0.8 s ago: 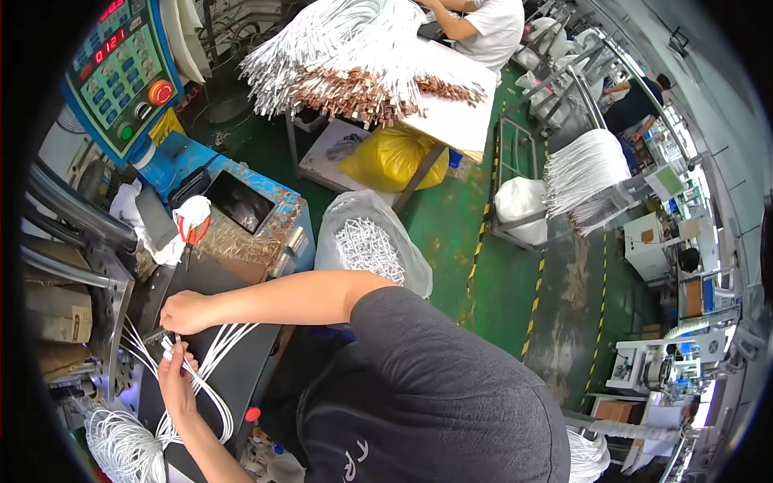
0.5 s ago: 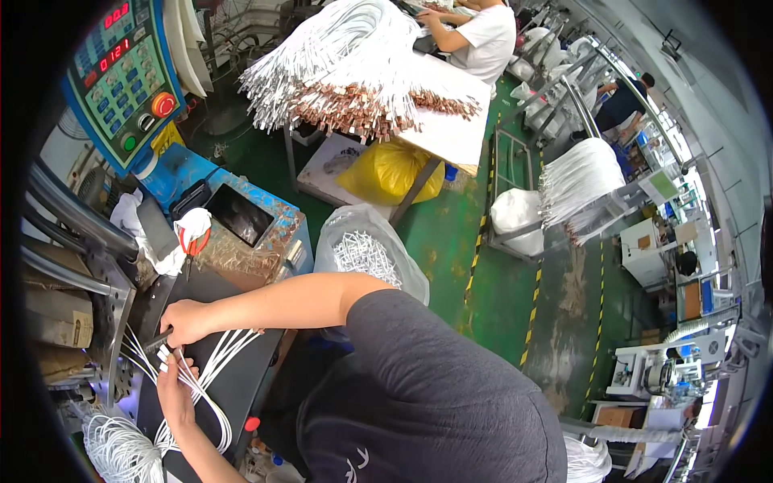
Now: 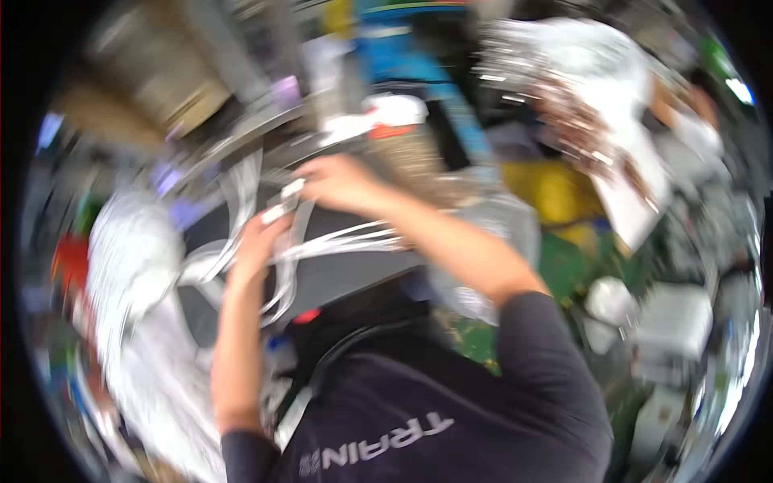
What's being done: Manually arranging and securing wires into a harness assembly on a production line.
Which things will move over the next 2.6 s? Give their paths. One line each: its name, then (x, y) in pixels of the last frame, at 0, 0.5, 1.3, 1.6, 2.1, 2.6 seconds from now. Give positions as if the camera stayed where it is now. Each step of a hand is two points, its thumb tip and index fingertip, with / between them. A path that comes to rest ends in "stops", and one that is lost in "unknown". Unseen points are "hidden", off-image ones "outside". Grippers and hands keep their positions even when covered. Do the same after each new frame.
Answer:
left hand: (290, 219)/(295, 217) (290, 224)/(294, 227) (281, 214)/(290, 219) (286, 218)/(291, 223) (284, 215)/(292, 222) (280, 225)/(285, 239)
right hand: (303, 193)/(302, 178) (307, 188)/(295, 181) (300, 194)/(298, 182) (307, 208)/(302, 190) stops

